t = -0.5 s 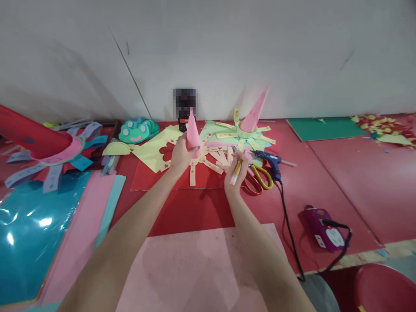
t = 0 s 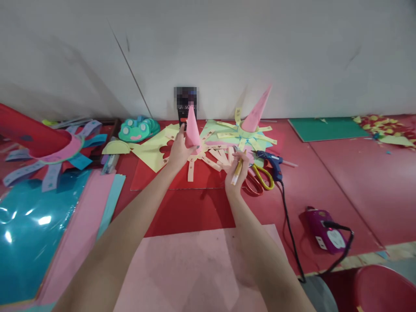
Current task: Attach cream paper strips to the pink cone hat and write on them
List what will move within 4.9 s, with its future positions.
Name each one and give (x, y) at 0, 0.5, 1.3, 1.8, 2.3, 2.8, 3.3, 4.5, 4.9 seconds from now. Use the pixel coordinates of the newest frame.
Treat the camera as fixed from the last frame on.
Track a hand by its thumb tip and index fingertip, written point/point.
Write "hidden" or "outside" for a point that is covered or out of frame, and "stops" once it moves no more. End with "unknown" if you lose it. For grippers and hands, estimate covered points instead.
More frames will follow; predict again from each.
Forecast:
yellow and white pen: (237, 171) (224, 172) (218, 174) (222, 173) (211, 183) (208, 181) (207, 179) (210, 180) (221, 176)
right hand: (238, 159)/(236, 153) (218, 161)/(220, 156) (217, 165)/(213, 159) (220, 169)/(217, 159) (206, 171)/(201, 166) (205, 170)/(200, 167) (205, 170)/(200, 166) (209, 169)/(205, 166) (220, 165)/(219, 162)

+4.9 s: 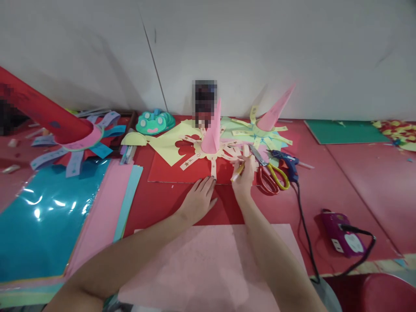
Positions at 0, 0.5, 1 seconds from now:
yellow and white pen: (238, 172) (227, 177) (232, 175)
right hand: (238, 161)/(236, 158) (220, 166)/(217, 163) (220, 165)/(217, 160)

